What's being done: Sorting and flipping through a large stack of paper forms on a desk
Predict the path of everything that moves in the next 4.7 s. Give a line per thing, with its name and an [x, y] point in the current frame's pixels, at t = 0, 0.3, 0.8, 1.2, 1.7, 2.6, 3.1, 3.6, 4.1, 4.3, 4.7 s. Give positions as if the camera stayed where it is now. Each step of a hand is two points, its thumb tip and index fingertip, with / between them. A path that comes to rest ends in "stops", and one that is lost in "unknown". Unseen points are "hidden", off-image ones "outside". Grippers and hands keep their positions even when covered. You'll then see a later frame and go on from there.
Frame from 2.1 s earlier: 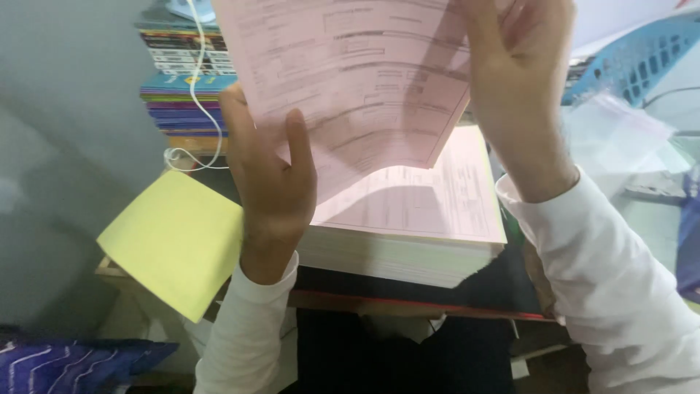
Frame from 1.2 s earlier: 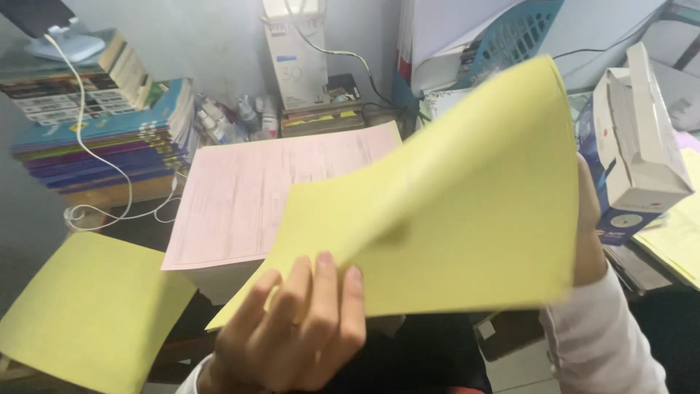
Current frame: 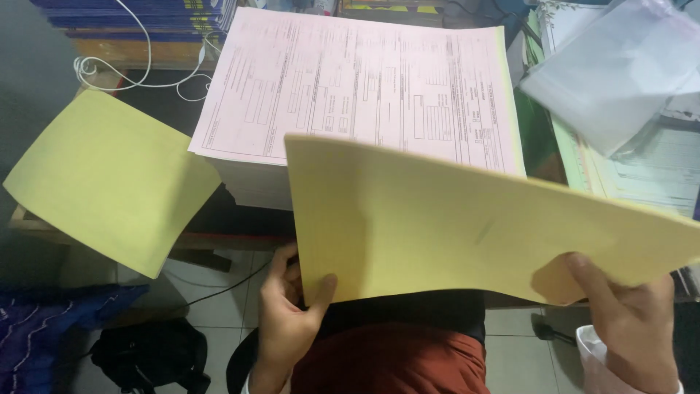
bundle of pink and yellow forms: [459, 224] [430, 250] [417, 195] [415, 193] [451, 203] [414, 146] [385, 142] [373, 142] [265, 204] [190, 267] [65, 259]
left hand: [334, 274]/[314, 243] [309, 266]/[283, 246] [310, 226]/[276, 215] [321, 214]/[285, 178] [475, 211]/[508, 127] [315, 210]/[266, 184] [299, 217]/[241, 194] [298, 195]/[270, 172] [210, 266]/[189, 246] [146, 328]/[133, 301] outside
right hand: [578, 256]/[588, 231] [547, 263]/[558, 251] [505, 232]/[529, 218] [505, 227]/[528, 206] [512, 224]/[526, 207] [520, 213]/[542, 192] [480, 208]/[502, 191] [433, 205]/[451, 180] [357, 233]/[358, 207] [272, 256]/[268, 232] [94, 238]/[89, 213]

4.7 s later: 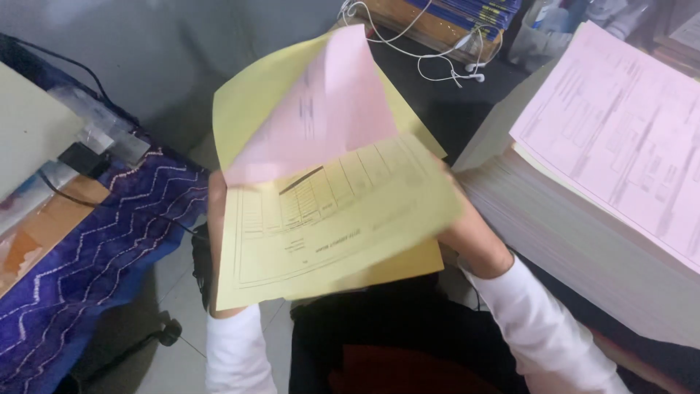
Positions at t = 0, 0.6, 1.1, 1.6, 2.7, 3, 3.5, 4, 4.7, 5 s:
bundle of pink and yellow forms: [334, 186] [301, 199] [303, 227] [370, 271] [471, 325] [447, 324] [426, 305] [376, 241] [322, 162] [309, 104]
left hand: [255, 204]/[242, 180] [244, 205]/[234, 187] [259, 282]/[244, 255] [324, 301]/[308, 272] [403, 325]/[384, 283] [386, 329]/[353, 294] [359, 324]/[334, 277] [310, 306]/[291, 277] [271, 238]/[249, 206] [262, 135]/[235, 104]
right hand: [390, 188]/[382, 161] [369, 182]/[353, 156] [354, 192]/[353, 168] [401, 242]/[394, 216] [552, 352]/[536, 315] [538, 351]/[526, 296] [511, 297]/[506, 285] [451, 239]/[446, 213] [371, 101]/[367, 85] [376, 74]/[372, 42]

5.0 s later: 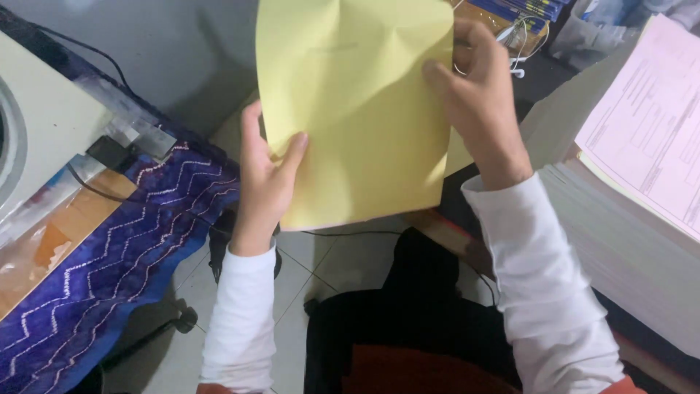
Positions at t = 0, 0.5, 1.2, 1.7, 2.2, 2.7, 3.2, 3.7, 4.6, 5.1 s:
bundle of pink and yellow forms: [355, 98] [375, 110] [374, 109] [371, 107] [372, 109] [370, 105] [376, 108] stops
left hand: [304, 132]/[275, 98] [332, 119]/[302, 90] [316, 135]/[308, 107] [337, 164]/[307, 125] [333, 208]/[328, 167] [335, 206]/[334, 159] [344, 201]/[343, 173] [329, 187]/[305, 169] [345, 186]/[341, 183] [324, 173]/[330, 177]
right hand: [433, 66]/[429, 29] [438, 86]/[439, 86] [438, 79]/[437, 75] [430, 85]/[433, 88] [427, 85]/[429, 69] [416, 156]/[413, 118] [406, 193]/[409, 175] [429, 123]/[437, 96] [445, 116]/[465, 107] [438, 126]/[455, 96]

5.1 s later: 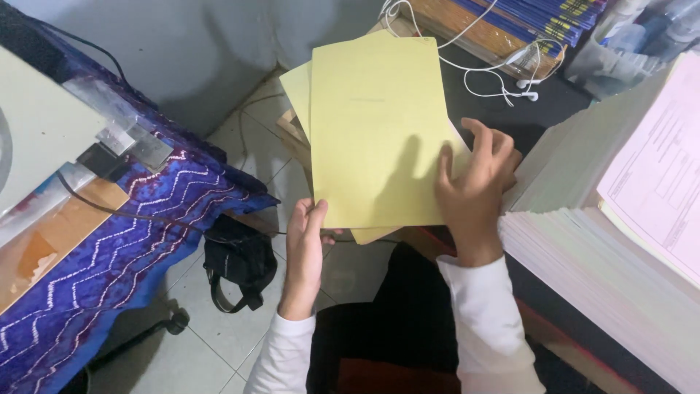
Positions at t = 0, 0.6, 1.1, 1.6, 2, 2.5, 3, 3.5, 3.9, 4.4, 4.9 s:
bundle of pink and yellow forms: [380, 131] [385, 132] [385, 132] [385, 132] [386, 136] [387, 136] [390, 133] [402, 130] stops
thin pile of yellow sheets: [296, 88] [296, 88] [296, 88] [296, 88] [296, 88] [296, 88] [295, 97] [300, 110] [297, 108] [297, 110] [302, 106]
left hand: [323, 201]/[329, 202] [330, 201]/[330, 209] [456, 264]/[428, 222] [553, 258]/[521, 215] [352, 202]/[356, 187] [373, 206]/[360, 198] [372, 200]/[360, 195] [410, 191]/[391, 188] [398, 180]/[373, 181] [399, 189]/[393, 192] [401, 190]/[392, 194]
right hand: [444, 158]/[464, 129] [415, 261]/[408, 243] outside/[564, 377] outside [562, 380]/[528, 362] [412, 237]/[394, 228] [432, 214]/[446, 183] [466, 174]/[501, 148] [466, 175]/[509, 147] [443, 162]/[528, 142] [464, 198]/[493, 164]

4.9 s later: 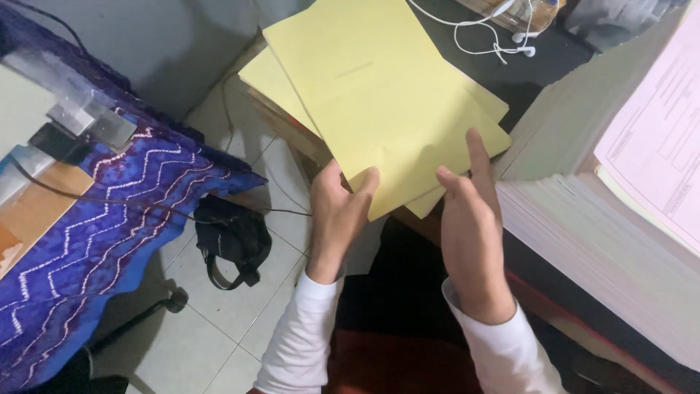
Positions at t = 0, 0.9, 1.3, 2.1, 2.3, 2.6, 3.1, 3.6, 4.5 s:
bundle of pink and yellow forms: [377, 101] [372, 101] [371, 97] [374, 112] [375, 114] [374, 116] [375, 111] [364, 98] [364, 101]
thin pile of yellow sheets: [269, 79] [263, 91] [260, 91] [255, 99] [254, 102] [255, 100] [250, 68] [241, 62] [249, 78]
left hand: [375, 171]/[367, 174] [377, 168]/[368, 168] [368, 170]/[362, 171] [368, 178]/[352, 172] [334, 157]/[316, 159] [295, 124]/[284, 126] [294, 96]/[246, 76] [291, 88]/[247, 73] [292, 90]/[224, 82]
right hand: [440, 177]/[474, 137] [418, 210]/[437, 155] [423, 216]/[448, 160] [428, 174]/[449, 151] [427, 176]/[455, 147] [428, 180]/[452, 156] [432, 176]/[484, 139] [433, 154]/[467, 120] [393, 226]/[438, 166]

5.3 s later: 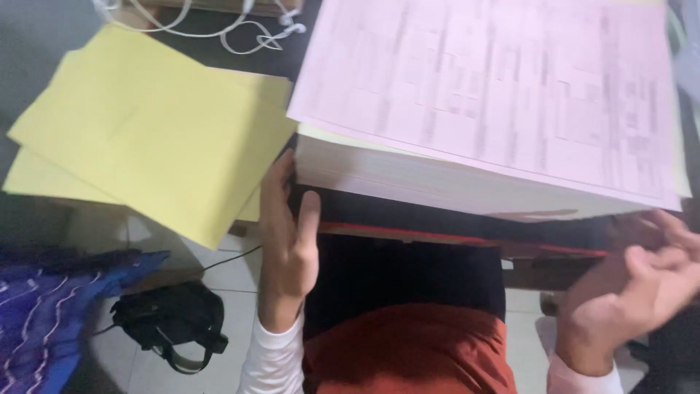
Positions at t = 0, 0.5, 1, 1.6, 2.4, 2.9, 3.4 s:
large stack of pink-topped forms: [487, 98] [487, 98] [502, 76] [481, 71] [497, 72] [481, 72] [479, 73]
left hand: [307, 194]/[286, 153] [369, 187]/[303, 136] [393, 142]/[341, 88] outside [687, 80]/[643, 94] outside [681, 131]/[675, 47]
right hand: [635, 252]/[658, 231] [694, 220]/outside outside outside/[694, 168] outside outside outside/[692, 94]

